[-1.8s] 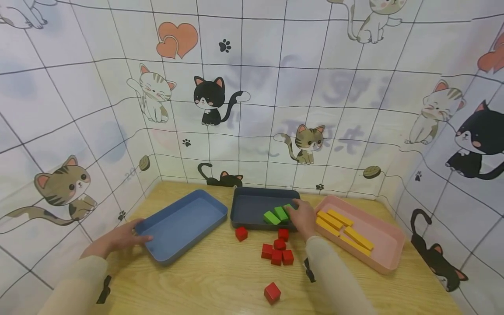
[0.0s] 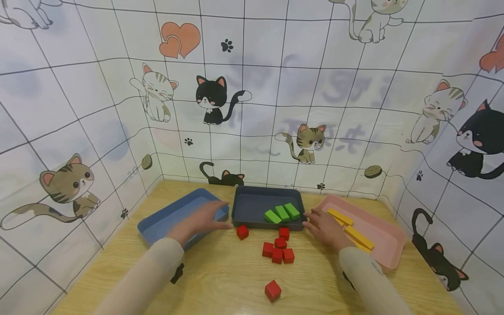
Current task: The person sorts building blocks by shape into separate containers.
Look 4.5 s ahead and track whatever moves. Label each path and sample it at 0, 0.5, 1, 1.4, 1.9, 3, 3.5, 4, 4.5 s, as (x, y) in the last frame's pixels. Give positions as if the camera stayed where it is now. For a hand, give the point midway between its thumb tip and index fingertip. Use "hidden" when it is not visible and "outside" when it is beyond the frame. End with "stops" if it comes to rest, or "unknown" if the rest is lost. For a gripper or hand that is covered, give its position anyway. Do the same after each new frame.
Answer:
red cube: (243, 232) (243, 232) (243, 232) (243, 232) (243, 231) (242, 228) (241, 218) (231, 204) (211, 194)
left hand: (233, 214) (248, 224) (246, 229) (245, 231) (245, 233) (245, 231) (246, 221) (236, 206) (214, 194)

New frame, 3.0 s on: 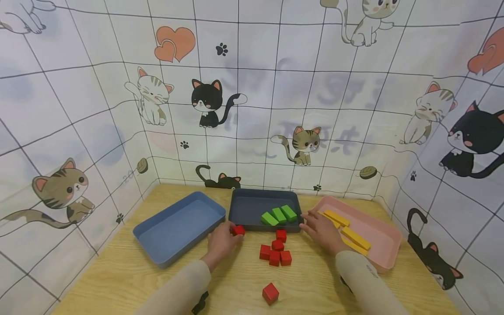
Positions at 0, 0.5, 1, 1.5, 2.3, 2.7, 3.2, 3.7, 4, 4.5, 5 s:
red cube: (239, 231) (238, 221) (228, 206) (207, 197) (176, 204) (172, 209) (171, 214) (171, 217) (172, 219) hidden hidden
left hand: (242, 233) (242, 224) (232, 209) (211, 197) (179, 206) (174, 212) (172, 218) (172, 221) (173, 224) (175, 222) (177, 215)

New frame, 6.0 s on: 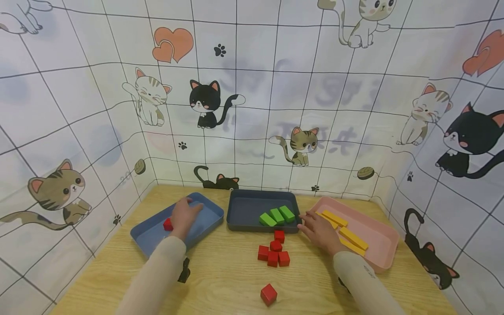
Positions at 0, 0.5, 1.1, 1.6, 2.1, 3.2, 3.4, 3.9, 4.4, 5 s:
left hand: (199, 203) (225, 202) (251, 217) (264, 240) (269, 260) (271, 288) (270, 291) (269, 293) (270, 293) (269, 285)

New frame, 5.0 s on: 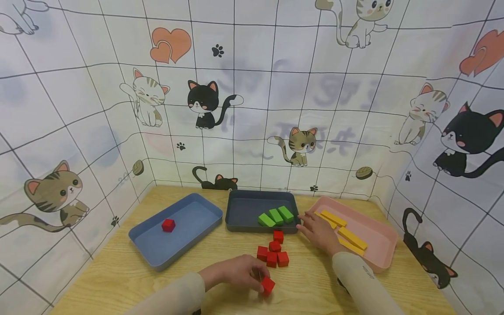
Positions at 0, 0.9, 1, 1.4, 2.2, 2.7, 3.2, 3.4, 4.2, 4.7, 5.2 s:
red cube: (268, 285) (264, 256) (262, 253) (256, 239) (235, 212) (219, 204) (202, 199) (195, 199) (180, 206) hidden hidden
left hand: (268, 286) (265, 256) (264, 253) (258, 241) (238, 214) (222, 204) (205, 200) (197, 200) (182, 210) (182, 212) (183, 206)

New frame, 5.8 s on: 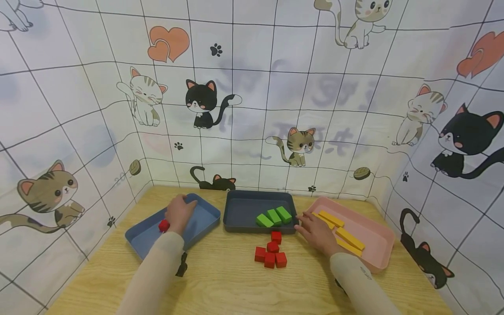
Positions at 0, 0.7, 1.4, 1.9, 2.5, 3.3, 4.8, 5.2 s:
left hand: (193, 199) (216, 198) (232, 202) (249, 211) (261, 233) (265, 248) (262, 256) (262, 255)

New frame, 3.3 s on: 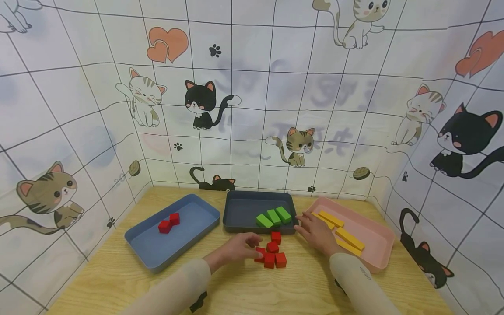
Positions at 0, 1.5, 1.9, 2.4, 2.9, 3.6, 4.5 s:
red cube: (260, 255) (260, 255) (259, 253) (258, 247) (255, 236) (249, 223) (230, 207)
left hand: (265, 249) (261, 256) (261, 255) (261, 248) (259, 238) (252, 225) (233, 208)

